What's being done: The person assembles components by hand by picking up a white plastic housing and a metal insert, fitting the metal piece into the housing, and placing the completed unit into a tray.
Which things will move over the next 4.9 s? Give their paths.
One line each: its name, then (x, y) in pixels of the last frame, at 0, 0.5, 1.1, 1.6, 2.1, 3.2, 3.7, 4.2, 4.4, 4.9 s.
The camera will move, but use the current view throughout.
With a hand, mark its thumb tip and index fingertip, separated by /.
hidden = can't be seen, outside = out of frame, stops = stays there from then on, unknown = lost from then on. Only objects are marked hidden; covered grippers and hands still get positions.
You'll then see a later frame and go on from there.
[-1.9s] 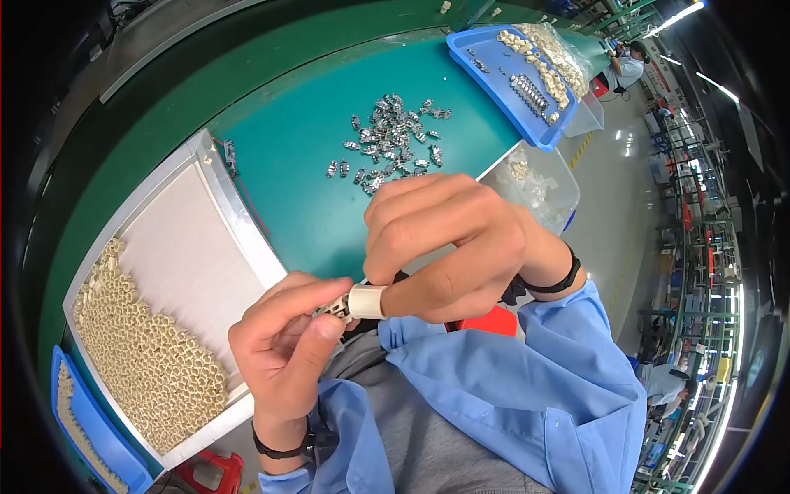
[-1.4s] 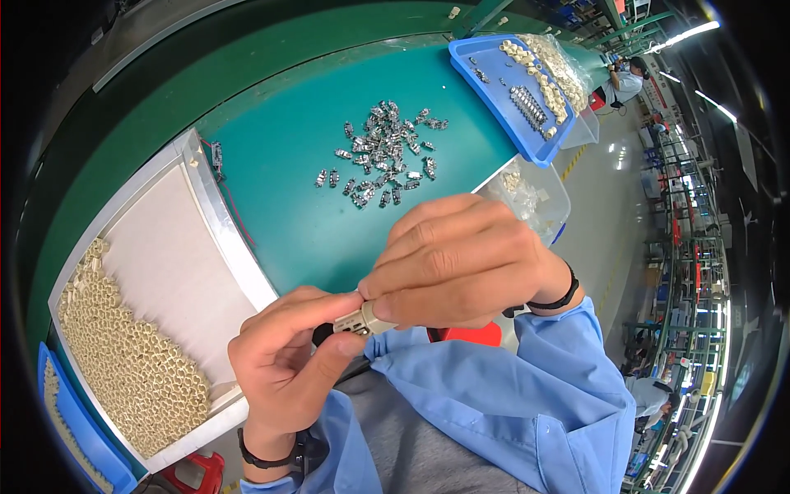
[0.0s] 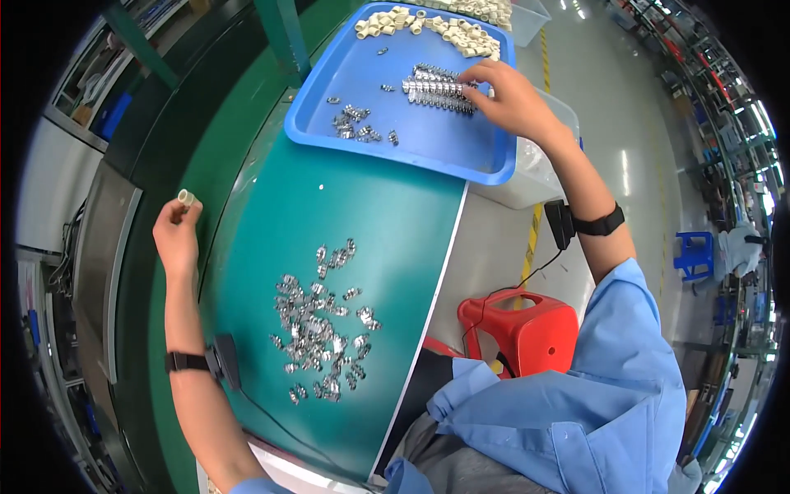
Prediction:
left hand: (199, 201)/(195, 198) (192, 204)/(184, 199) (388, 449)/(379, 446) (217, 418)/(223, 409) (291, 408)/(295, 399) (226, 482)/(221, 484) (219, 481)/(219, 485) (239, 487)/(234, 491) (237, 479)/(231, 483) outside
right hand: (469, 98)/(463, 87) (372, 267)/(355, 260) (361, 246)/(351, 244) outside outside (383, 290)/(376, 287) (362, 326)/(348, 323) (362, 345)/(347, 346) (359, 353)/(347, 354) (345, 489)/(332, 488)

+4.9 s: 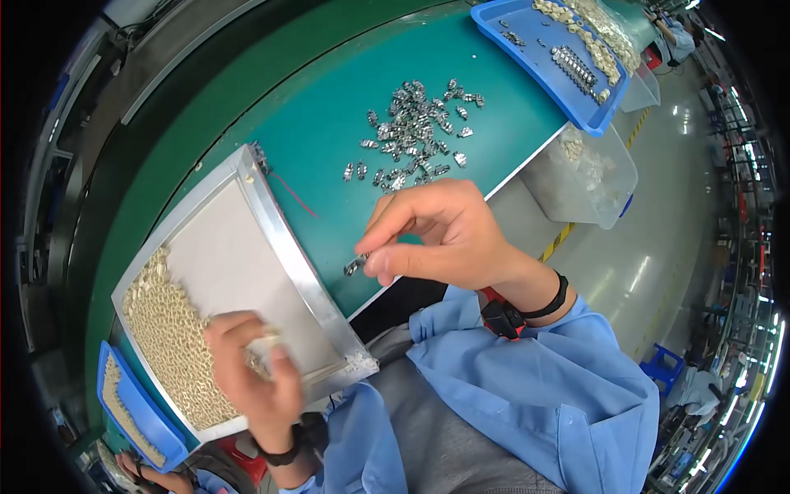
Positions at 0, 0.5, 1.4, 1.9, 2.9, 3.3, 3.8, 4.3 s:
cream plastic housing: (268, 336) (305, 366) (299, 365) (308, 364) (342, 381) (331, 394) (319, 402) (321, 397)
small metal insert: (354, 264) (306, 330) (308, 373) (313, 371) (341, 377) (332, 390) (324, 400) (326, 394)
left hand: (276, 341)/(264, 331) (314, 372)/(296, 347) (309, 361)/(280, 352) (318, 362)/(291, 350) (351, 372)/(326, 362) (345, 390)/(314, 374) (329, 402)/(296, 379) (332, 402)/(299, 373)
right hand: (377, 261)/(365, 247) (327, 332)/(322, 333) (327, 375)/(311, 368) (327, 372)/(314, 363) (361, 380)/(346, 369) (356, 394)/(338, 381) (345, 408)/(331, 400) (347, 401)/(335, 393)

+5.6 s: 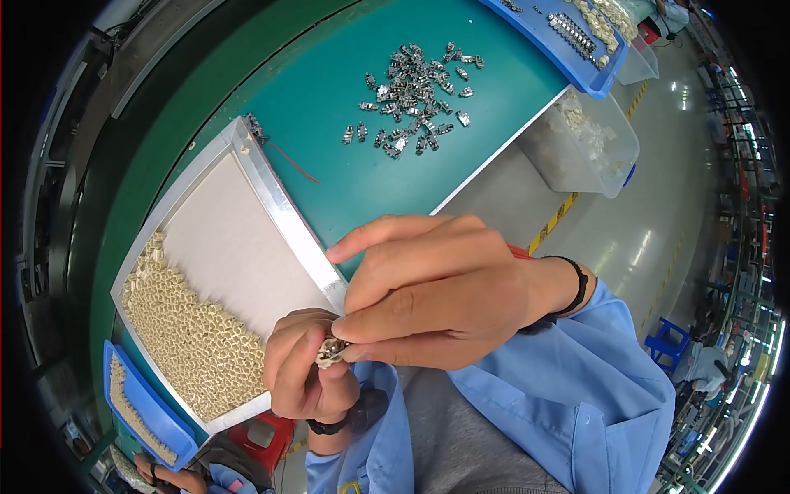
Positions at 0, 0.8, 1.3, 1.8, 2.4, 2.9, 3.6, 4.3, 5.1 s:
cream plastic housing: (328, 354) (331, 350) (336, 346) (333, 352) (282, 287) (312, 274) (364, 251) (342, 372) (331, 300)
small metal insert: (336, 346) (342, 340) (346, 339) (334, 347) (284, 284) (314, 269) (367, 244) (343, 367) hidden
cream cylindrical cap: hidden hidden hidden hidden hidden outside (527, 63) (344, 366) (350, 296)
left hand: (344, 366)/(313, 322) (342, 367)/(314, 314) (346, 357)/(324, 313) (346, 354)/(323, 316) (298, 291)/(280, 264) (304, 223)/(280, 205) (376, 254)/(350, 222) (364, 356)/(323, 362) (347, 303)/(316, 269)
right hand: (354, 350)/(347, 331) (361, 342)/(356, 323) (362, 344)/(363, 326) (355, 356)/(350, 335) (561, 40)/(554, 35) (567, 3)/outside (544, 62)/(514, 54) (335, 361)/(346, 353) (331, 311)/(318, 279)

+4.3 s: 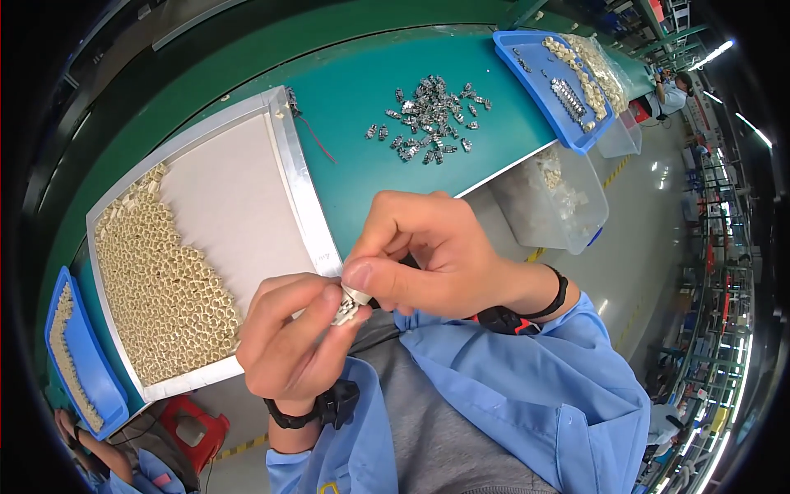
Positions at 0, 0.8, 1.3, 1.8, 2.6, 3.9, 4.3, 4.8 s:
cream plastic housing: (344, 310) (344, 246) (320, 219) (305, 212) (324, 234) (323, 207) (292, 216) (273, 145)
cream cylindrical cap: (358, 291) (384, 224) (325, 194) (313, 197) (315, 216) (312, 194) (299, 197) (277, 131)
left hand: (364, 304)/(337, 286) (351, 259)/(335, 217) (301, 233)/(326, 198) (307, 228)/(328, 204) (343, 218)/(363, 215) (352, 207)/(353, 193) (329, 213)/(324, 194) (287, 228)/(263, 200)
right hand: (352, 283)/(363, 279) (351, 244)/(347, 214) (342, 226)/(336, 185) (327, 222)/(314, 183) (358, 204)/(329, 177) (351, 188)/(323, 159) (353, 196)/(337, 171) (309, 139)/(311, 125)

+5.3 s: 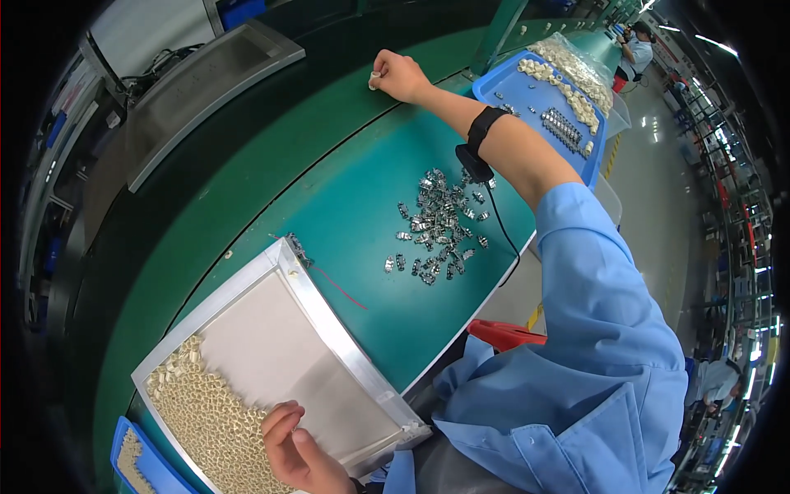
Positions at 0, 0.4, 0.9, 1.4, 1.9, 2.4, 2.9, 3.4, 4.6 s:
cream plastic housing: (373, 85) (375, 84) (393, 84) stops
cream cylindrical cap: (375, 79) (377, 76) (394, 76) stops
cream plastic housing: hidden hidden hidden hidden hidden (264, 410) (325, 440) (338, 467) (343, 466)
small metal insert: hidden hidden hidden hidden hidden hidden (371, 395) (334, 480) hidden
left hand: (296, 427)/(299, 416) (301, 416)/(306, 408) (300, 438)/(300, 427) (255, 471)/(243, 468) (266, 416)/(255, 416) (265, 418)/(254, 416) (330, 439)/(317, 433) (345, 469)/(324, 457) (351, 473)/(328, 456)
right hand: (371, 80)/(375, 73) (374, 82)/(377, 69) (403, 130)/(398, 114) (393, 205)/(387, 199) (392, 227)/(387, 220) (383, 252)/(385, 251) (388, 391)/(373, 389) (346, 479)/(348, 469) (351, 475)/(350, 467)

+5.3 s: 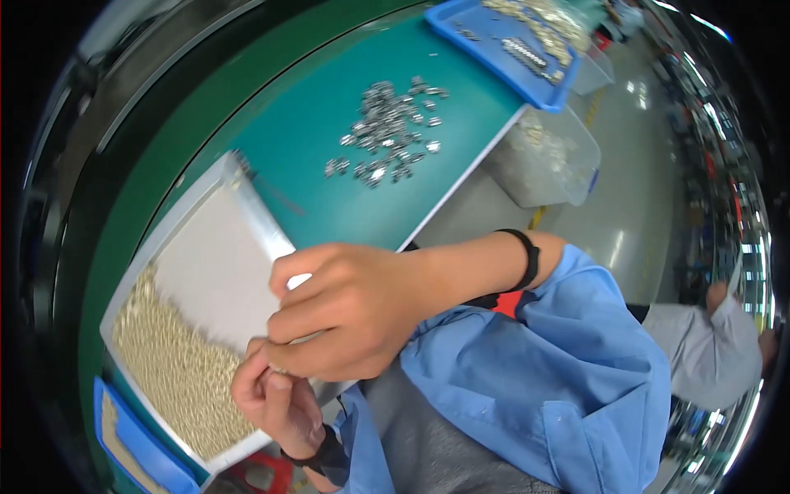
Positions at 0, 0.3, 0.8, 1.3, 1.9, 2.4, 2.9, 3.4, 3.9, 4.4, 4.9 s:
cream plastic housing: (273, 348) (274, 332) (272, 306) (271, 286) (352, 288) (338, 337) (342, 340) (359, 359) (343, 306) (313, 45) (336, 21)
small metal insert: hidden (268, 330) hidden hidden (352, 285) (345, 334) (345, 343) (361, 357) hidden hidden hidden
cream cylindrical cap: hidden hidden (553, 76) (559, 70) (414, 180) (348, 325) (354, 331) (369, 360) (343, 279) (318, 34) (337, 14)
left hand: (275, 380)/(263, 342) (270, 345)/(252, 303) (265, 266)/(255, 250) (264, 277)/(261, 268) (355, 304)/(334, 271) (347, 345)/(320, 320) (336, 353)/(332, 316) (342, 364)/(346, 333) (325, 309)/(316, 290) (237, 290)/(259, 264) (240, 313)/(262, 303)
right hand: (301, 354)/(287, 350) (382, 170)/(367, 159) (560, 76)/(555, 70) (559, 74)/(557, 70) (432, 189)/(408, 166) (371, 331)/(336, 315) (377, 329)/(359, 339) (408, 353)/(393, 357) (360, 310)/(336, 310) (318, 47)/(304, 37) (340, 21)/(329, 14)

